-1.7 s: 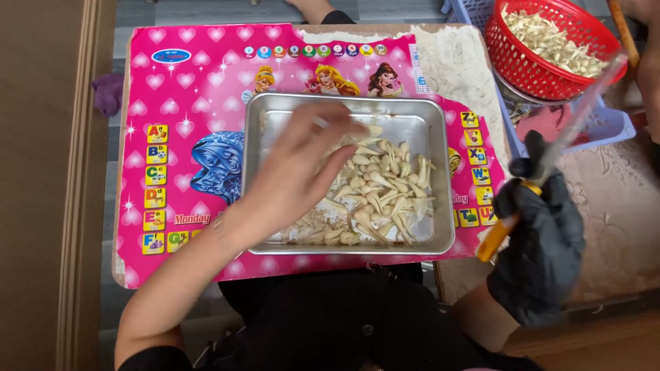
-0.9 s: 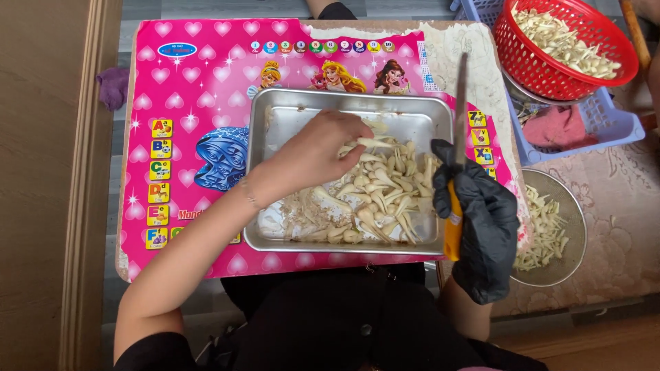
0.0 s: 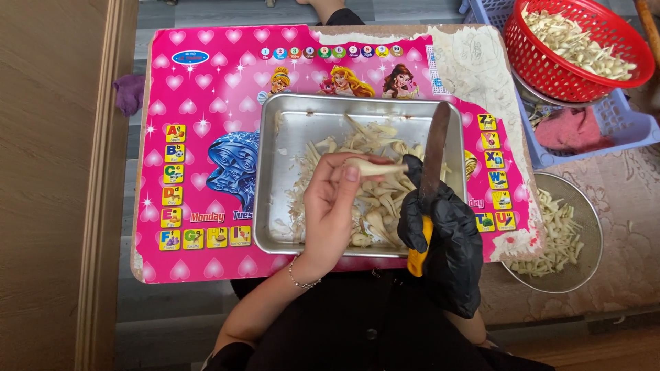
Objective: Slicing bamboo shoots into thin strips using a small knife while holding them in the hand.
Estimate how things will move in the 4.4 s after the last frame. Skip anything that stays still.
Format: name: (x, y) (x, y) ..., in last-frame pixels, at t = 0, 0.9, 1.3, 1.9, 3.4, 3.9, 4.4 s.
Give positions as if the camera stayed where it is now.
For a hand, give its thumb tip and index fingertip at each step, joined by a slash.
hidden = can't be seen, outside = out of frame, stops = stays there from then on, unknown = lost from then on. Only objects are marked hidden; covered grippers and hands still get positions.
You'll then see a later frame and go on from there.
small knife with yellow handle: (429, 188) (410, 188) (411, 188) (418, 184) (427, 181) (405, 182) (385, 194)
pale bamboo shoot piece: (372, 168) (371, 175) (372, 179) (381, 183) (369, 167) (381, 178) (389, 183)
left hand: (352, 166)/(365, 160) (354, 182)/(356, 170) (357, 185)/(358, 173) (369, 189)/(368, 174) (369, 172)/(385, 150) (374, 181)/(387, 166) (374, 189)/(389, 173)
right hand: (429, 199)/(403, 192) (415, 206)/(401, 175) (414, 204)/(401, 175) (425, 200)/(407, 187) (402, 207)/(400, 177) (401, 207)/(408, 176) (400, 216)/(404, 181)

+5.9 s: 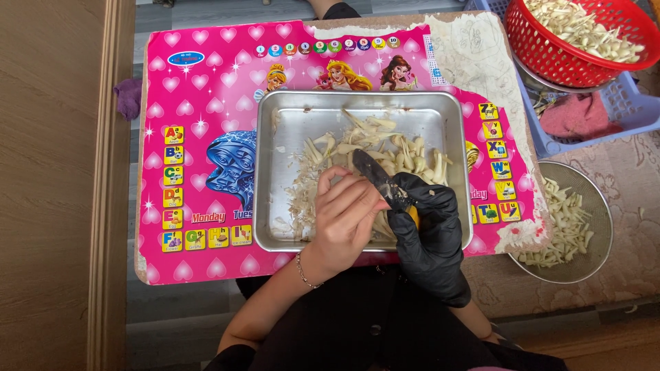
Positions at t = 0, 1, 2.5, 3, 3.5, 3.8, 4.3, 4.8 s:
small knife with yellow handle: (387, 187) (379, 192) (379, 201) (377, 202) (381, 197) (380, 197) (383, 192) (378, 203)
left hand: (388, 198)/(388, 189) (373, 193)/(380, 181) (366, 191)/(385, 175) (372, 195)/(389, 182) (371, 192)/(387, 180) (370, 193)/(383, 177) (381, 201)/(389, 186) (375, 192)/(382, 184)
right hand: (392, 209)/(400, 190) (382, 221)/(389, 185) (378, 223)/(390, 184) (381, 222)/(399, 189) (383, 222)/(398, 178) (398, 214)/(391, 185) (386, 217)/(399, 189) (394, 225)/(396, 181)

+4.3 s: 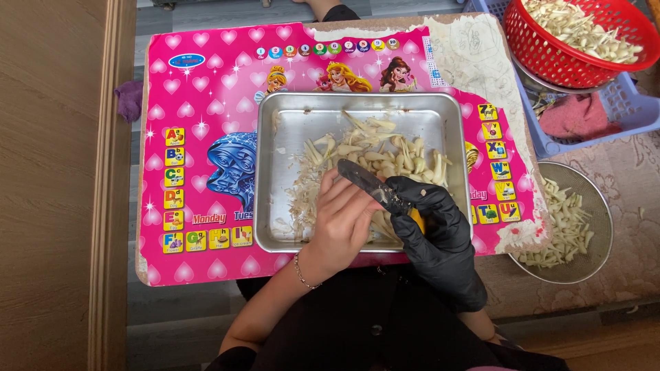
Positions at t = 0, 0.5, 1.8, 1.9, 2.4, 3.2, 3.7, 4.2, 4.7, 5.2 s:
small knife with yellow handle: (383, 193) (378, 204) (384, 210) (384, 210) (382, 199) (381, 199) (382, 203) (379, 206) (377, 203) (393, 208)
left hand: (381, 201)/(388, 187) (375, 192)/(381, 184) (371, 191)/(382, 185) (371, 191)/(381, 187) (378, 201)/(384, 196) (371, 197)/(379, 179) (379, 194)/(379, 180) (374, 199)/(379, 187) (375, 199)/(380, 188) (376, 194)/(386, 186)
right hand: (386, 217)/(398, 190) (393, 225)/(396, 182) (388, 232)/(392, 196) (389, 235)/(393, 197) (395, 225)/(398, 191) (391, 216)/(394, 181) (396, 220)/(401, 187) (391, 222)/(398, 189) (391, 222)/(399, 195) (408, 223)/(405, 191)

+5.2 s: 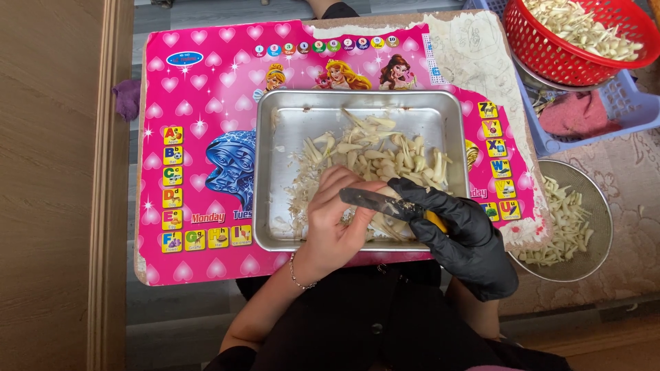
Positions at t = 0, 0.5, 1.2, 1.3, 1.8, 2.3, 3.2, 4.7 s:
small knife with yellow handle: (393, 207) (387, 217) (378, 218) (376, 217) (380, 208) (383, 215) (381, 208) (371, 200)
left hand: (376, 193)/(386, 185) (363, 188)/(388, 193) (367, 194)/(386, 191) (365, 194)/(386, 191) (368, 201)/(389, 188) (355, 186)/(380, 199) (365, 192)/(388, 199) (372, 185)/(370, 177)
right hand: (408, 223)/(405, 190) (400, 233)/(397, 196) (391, 237)/(401, 206) (387, 232)/(398, 205) (394, 224)/(398, 204) (395, 230)/(391, 197) (393, 226)/(399, 193) (383, 209)/(381, 179)

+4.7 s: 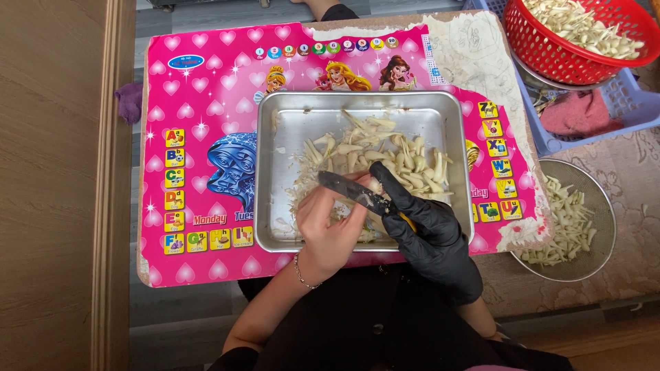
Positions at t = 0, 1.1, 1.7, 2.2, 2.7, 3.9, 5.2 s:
small knife with yellow handle: (369, 200) (376, 195) (376, 203) (370, 198) (384, 192) (375, 189) (365, 208)
left hand: (371, 185)/(368, 178) (368, 194)/(374, 208) (369, 184)/(376, 179) (362, 192)/(370, 204) (378, 186)/(378, 192) (375, 196)/(384, 198) (367, 188)/(366, 188)
right hand: (381, 209)/(380, 180) (382, 220)/(391, 188) (386, 218)/(388, 177) (387, 222)/(391, 183) (392, 214)/(400, 164) (393, 197)/(397, 170) (366, 224)/(378, 189)

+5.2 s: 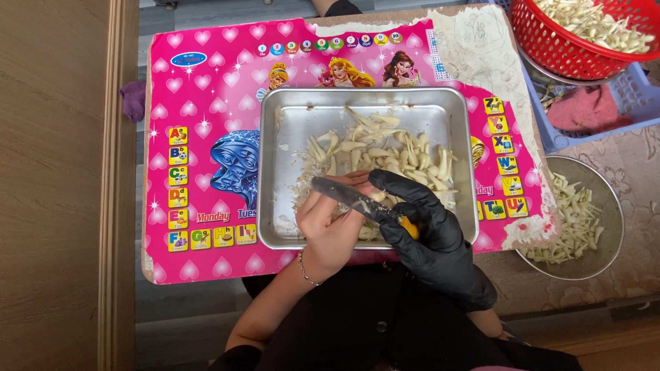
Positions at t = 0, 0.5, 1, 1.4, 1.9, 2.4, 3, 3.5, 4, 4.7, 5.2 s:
small knife with yellow handle: (367, 207) (368, 205) (367, 207) (365, 203) (371, 199) (369, 197) (373, 190) (377, 181) (381, 193) (376, 189) (376, 198)
pale bamboo shoot piece: (376, 197) (377, 199) (376, 199) (375, 196) (378, 192) (376, 190) (377, 187) (386, 183) (386, 183) (390, 187) (389, 191)
left hand: (369, 187)/(369, 187) (370, 186)/(371, 184) (367, 186)/(366, 184) (369, 182)/(376, 188) (369, 178)/(372, 180) (365, 182)/(371, 175) (367, 190)/(374, 194) (374, 186)/(383, 186) (373, 184)/(385, 174) (376, 191)/(391, 184) (373, 197)/(389, 194)
right hand: (368, 223)/(380, 188) (370, 222)/(381, 186) (372, 224)/(378, 187) (370, 226)/(382, 192) (378, 225)/(393, 175) (373, 225)/(385, 181) (383, 217)/(390, 184) (394, 199)/(391, 183) (394, 213)/(398, 168) (397, 198)/(402, 190) (393, 218)/(401, 177)

